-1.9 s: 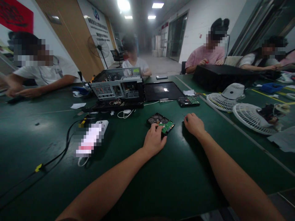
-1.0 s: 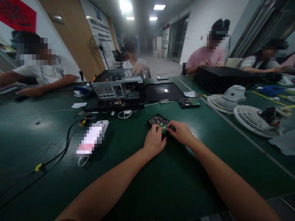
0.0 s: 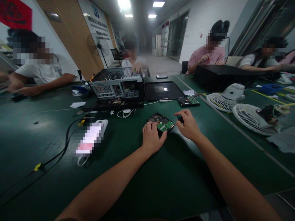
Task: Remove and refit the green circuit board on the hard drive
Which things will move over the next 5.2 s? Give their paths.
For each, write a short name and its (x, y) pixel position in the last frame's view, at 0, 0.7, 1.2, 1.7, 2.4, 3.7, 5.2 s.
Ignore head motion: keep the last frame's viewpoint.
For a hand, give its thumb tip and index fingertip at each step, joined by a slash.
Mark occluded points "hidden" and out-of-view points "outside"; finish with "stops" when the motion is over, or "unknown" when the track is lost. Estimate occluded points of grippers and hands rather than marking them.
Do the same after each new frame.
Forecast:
left hand: (165, 132)/(159, 123) (159, 125)/(148, 117) (161, 128)/(157, 117) (165, 134)/(163, 127) stops
right hand: (178, 120)/(175, 115) (185, 110)/(188, 108) (179, 113)/(180, 113) (177, 114)/(178, 114) (177, 114)/(176, 111) (182, 112)/(175, 112) (183, 111)/(175, 114)

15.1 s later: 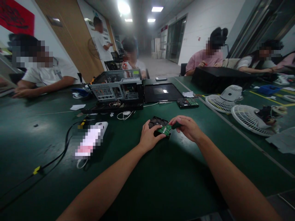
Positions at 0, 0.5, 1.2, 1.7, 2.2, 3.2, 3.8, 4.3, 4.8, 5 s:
screwdriver with dark green handle: (175, 126) (176, 121) (175, 121) (174, 122) (175, 122) (175, 123) (174, 123) (174, 119) (178, 119) (181, 119)
right hand: (176, 119)/(174, 123) (181, 112)/(174, 115) (180, 114)/(175, 115) (178, 117)/(176, 115) (180, 115)/(173, 115) (179, 116)/(175, 117) (177, 116)/(173, 118) (174, 119)/(174, 114) (173, 118)/(175, 116) unknown

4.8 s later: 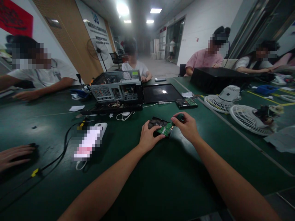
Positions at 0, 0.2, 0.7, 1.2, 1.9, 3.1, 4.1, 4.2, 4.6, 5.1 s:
black hard drive with green circuit board: (161, 126) (161, 126) (161, 127) (165, 130) (168, 136) (169, 140) (171, 138) stops
screwdriver with dark green handle: (177, 119) (180, 120) (186, 121) (185, 121) (186, 122) (187, 124) (181, 125) (180, 125) (185, 121) (188, 115)
left hand: (163, 136)/(160, 127) (164, 135)/(159, 126) (161, 129)/(154, 122) (158, 126)/(152, 121) (156, 124)/(157, 130) (158, 134)/(160, 126) (160, 139)/(166, 129) stops

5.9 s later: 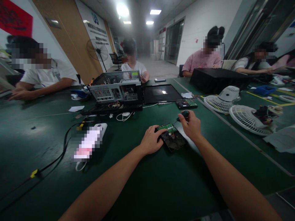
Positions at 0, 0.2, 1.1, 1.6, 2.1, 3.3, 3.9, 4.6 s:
right hand: (179, 115)/(182, 113) (179, 115)/(181, 110) (178, 118)/(180, 106) (176, 118)/(184, 109) (176, 118)/(183, 109) (177, 118)/(182, 109) (179, 117)/(183, 109) (180, 116)/(184, 110)

